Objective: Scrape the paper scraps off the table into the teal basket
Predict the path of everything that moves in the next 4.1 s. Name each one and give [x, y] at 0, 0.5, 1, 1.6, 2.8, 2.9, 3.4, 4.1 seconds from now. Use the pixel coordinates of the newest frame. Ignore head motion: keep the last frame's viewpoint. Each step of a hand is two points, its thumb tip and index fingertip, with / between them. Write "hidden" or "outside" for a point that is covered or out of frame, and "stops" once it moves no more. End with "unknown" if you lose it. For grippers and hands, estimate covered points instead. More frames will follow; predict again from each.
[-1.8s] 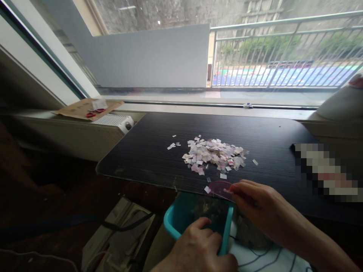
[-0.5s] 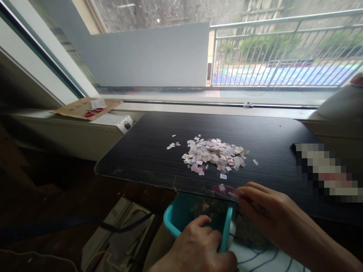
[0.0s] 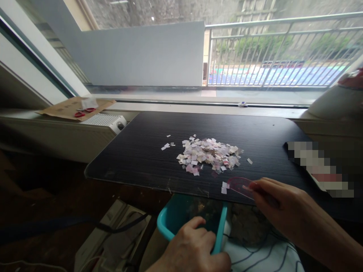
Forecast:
teal plastic basket: [191, 220] [179, 219] [178, 219] [175, 218] [188, 217] [190, 217] [195, 219] [196, 220]
translucent pink plastic scraper: [242, 187] [249, 194] [236, 184] [244, 202] [247, 175] [239, 174] [224, 179] [254, 177]
left hand: [221, 253]/[215, 263] [206, 254]/[206, 256] [203, 257]/[204, 257] [204, 252]/[206, 254] [218, 246]/[213, 254] [220, 247]/[213, 253] [224, 249]/[218, 256] [224, 249]/[218, 255]
right hand: [248, 190]/[246, 192] [261, 202]/[259, 207] [251, 190]/[241, 189] [258, 208]/[250, 210] [255, 183]/[249, 183] [250, 182]/[244, 183] [237, 187]/[231, 190] [265, 187]/[259, 183]

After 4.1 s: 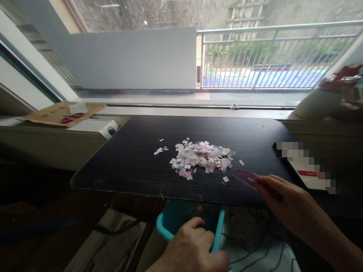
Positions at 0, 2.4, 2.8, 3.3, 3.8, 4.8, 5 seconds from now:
teal plastic basket: [190, 225] [177, 223] [178, 224] [179, 224] [179, 222] [186, 223] [186, 223]
translucent pink plastic scraper: [246, 178] [242, 175] [247, 178] [246, 176] [258, 177] [266, 197] [262, 167]
left hand: [219, 253]/[213, 261] [213, 263]/[206, 255] [216, 266]/[207, 257] [207, 253]/[209, 257] [210, 254]/[209, 256] [220, 258]/[217, 259] [223, 262]/[215, 259]
right hand: [256, 188]/[252, 185] [251, 180]/[248, 183] [256, 182]/[253, 185] [257, 180]/[254, 184] [270, 182]/[266, 184] [279, 201]/[276, 207] [272, 176]/[265, 174]

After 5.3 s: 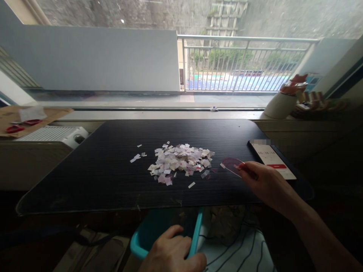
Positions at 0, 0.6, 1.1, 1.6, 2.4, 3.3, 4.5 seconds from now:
teal plastic basket: [166, 235] [179, 232] [186, 231] [185, 234] [181, 233] [178, 233] [141, 241]
translucent pink plastic scraper: [234, 166] [230, 171] [211, 181] [204, 197] [205, 207] [214, 188] [206, 163]
left hand: [204, 271]/[198, 266] [209, 257]/[205, 263] [220, 261]/[214, 267] [216, 271]/outside [213, 267]/[206, 271] [205, 269]/[200, 271] outside
right hand: [241, 170]/[237, 171] [239, 179]/[233, 177] [224, 187]/[218, 188] [219, 203]/[212, 205] [217, 210]/[209, 212] [225, 195]/[220, 195] [213, 170]/[209, 170]

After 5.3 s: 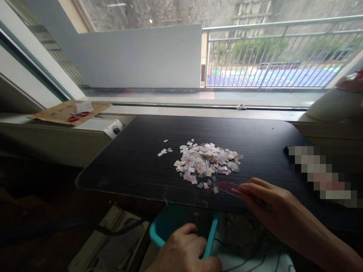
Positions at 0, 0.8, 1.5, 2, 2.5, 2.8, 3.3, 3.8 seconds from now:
translucent pink plastic scraper: [230, 189] [220, 177] [220, 182] [243, 197] [229, 193] [229, 179] [225, 205] [215, 180]
right hand: [244, 194]/[240, 199] [231, 183]/[231, 190] [233, 187]/[231, 195] [254, 199]/[256, 207] [240, 198]/[238, 206] [239, 187]/[234, 188] [239, 209]/[238, 216] [228, 188]/[225, 194]

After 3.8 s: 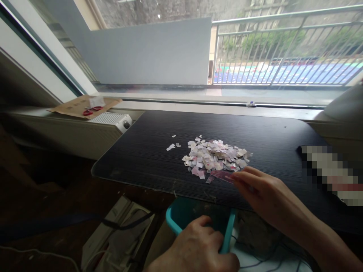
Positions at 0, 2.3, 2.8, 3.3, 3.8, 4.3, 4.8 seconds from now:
teal plastic basket: [200, 224] hidden hidden [197, 222] [197, 222] [208, 225] [211, 226]
translucent pink plastic scraper: [223, 176] [254, 174] [253, 180] [267, 176] [265, 173] [257, 188] [273, 178]
right hand: [237, 184]/[233, 189] [270, 179]/[264, 182] [272, 183]/[267, 188] [280, 182]/[275, 185] [278, 181]/[274, 184] [270, 197]/[272, 209] [284, 189]/[279, 190]

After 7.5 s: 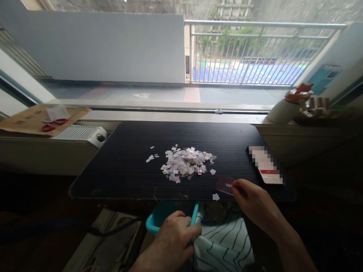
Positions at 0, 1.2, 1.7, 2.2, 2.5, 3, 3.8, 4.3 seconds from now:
teal plastic basket: [172, 220] [173, 219] [172, 219] [174, 219] [174, 220] [176, 221] [188, 225] [187, 223]
translucent pink plastic scraper: [227, 186] [224, 191] [211, 174] [216, 177] [216, 178] [218, 176] [219, 191] [213, 184]
left hand: [195, 240]/[197, 241] [195, 242]/[196, 240] [195, 243]/[195, 242] [197, 244]/[197, 243] [196, 243]/[197, 243] [192, 252]/[196, 244] [212, 264]/[207, 266] [212, 262]/[208, 261]
right hand: [235, 190]/[234, 194] [232, 194]/[234, 201] [215, 173]/[215, 175] [221, 178]/[221, 180] [222, 179]/[222, 182] [224, 179]/[223, 180] [227, 195]/[223, 194] [221, 189]/[218, 189]

